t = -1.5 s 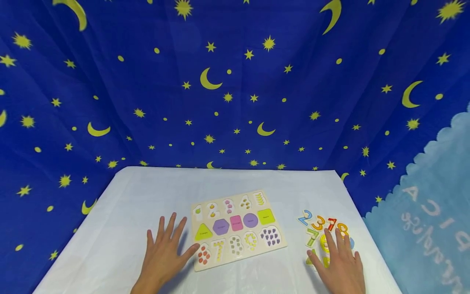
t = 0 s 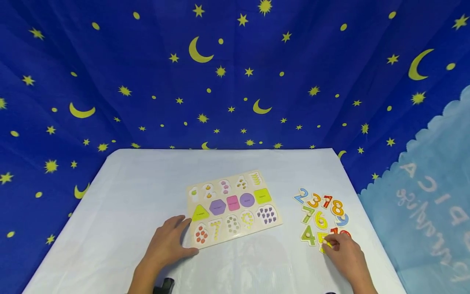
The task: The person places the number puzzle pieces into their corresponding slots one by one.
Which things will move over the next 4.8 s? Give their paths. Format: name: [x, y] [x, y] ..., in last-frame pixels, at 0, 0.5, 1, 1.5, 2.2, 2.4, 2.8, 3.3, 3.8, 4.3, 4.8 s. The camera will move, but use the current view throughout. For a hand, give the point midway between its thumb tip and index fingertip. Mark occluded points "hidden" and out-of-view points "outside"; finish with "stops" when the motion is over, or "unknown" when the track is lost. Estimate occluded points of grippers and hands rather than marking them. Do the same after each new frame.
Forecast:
yellow number 5 puzzle piece: [324, 242] [325, 241] [321, 238] [312, 233] [308, 229] [306, 227] [302, 223] [296, 217] [291, 213] [287, 208] [285, 207]
right hand: [324, 244] [325, 243] [321, 240] [313, 235] [308, 230] [306, 227] [303, 223] [297, 217] [292, 214] [288, 210] [285, 209]

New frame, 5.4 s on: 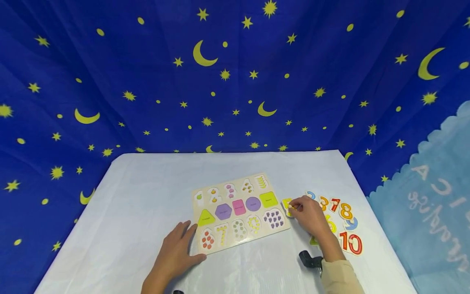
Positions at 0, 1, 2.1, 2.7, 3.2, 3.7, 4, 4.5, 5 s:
yellow number 5 puzzle piece: [289, 207] [285, 203] [278, 195] [273, 192] [269, 188] [266, 186] [263, 184] stops
right hand: [288, 208] [285, 204] [279, 196] [273, 192] [269, 188] [266, 186] [264, 185] [262, 183] [261, 181]

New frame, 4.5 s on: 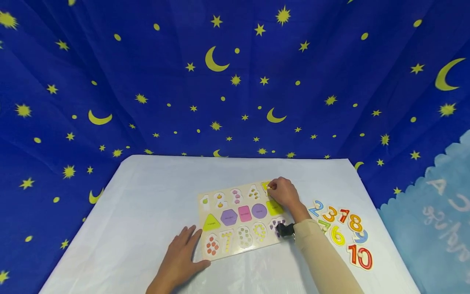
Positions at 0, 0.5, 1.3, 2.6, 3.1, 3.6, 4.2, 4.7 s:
right hand: [268, 189] [267, 187] [268, 188] [268, 188] [268, 188] [273, 191] [278, 195] [285, 199]

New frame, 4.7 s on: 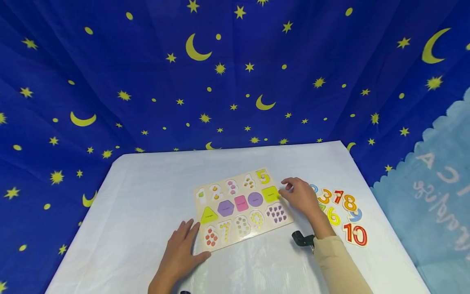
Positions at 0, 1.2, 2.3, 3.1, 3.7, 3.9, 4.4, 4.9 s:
right hand: [279, 187] [307, 201] [335, 215] [335, 221] [333, 220] stops

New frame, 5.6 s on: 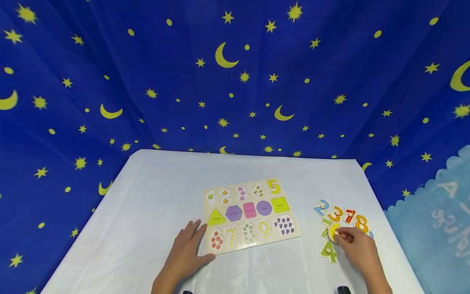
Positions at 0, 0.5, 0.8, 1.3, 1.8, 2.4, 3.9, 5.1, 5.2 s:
yellow number 6 puzzle piece: [336, 233] [327, 230] [320, 229] [312, 228] [303, 227] [300, 228] [256, 224] [235, 231] [234, 232]
right hand: [335, 235] [325, 232] [318, 230] [310, 229] [302, 230] [298, 230] [254, 227] [234, 234] [231, 235]

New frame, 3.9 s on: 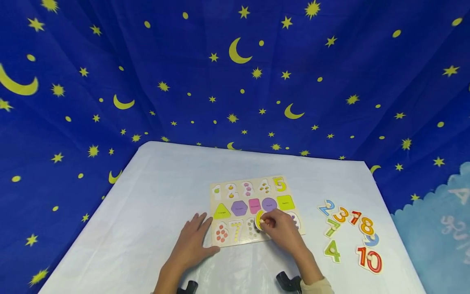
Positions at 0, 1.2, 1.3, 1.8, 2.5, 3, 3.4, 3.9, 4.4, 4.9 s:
yellow number 6 puzzle piece: [261, 220] [241, 226] [240, 227] [232, 232] [224, 235] [223, 236] [221, 234] stops
right hand: [259, 223] [240, 228] [237, 229] [229, 235] [221, 237] [220, 239] [219, 237] [220, 235] [233, 229] [246, 227]

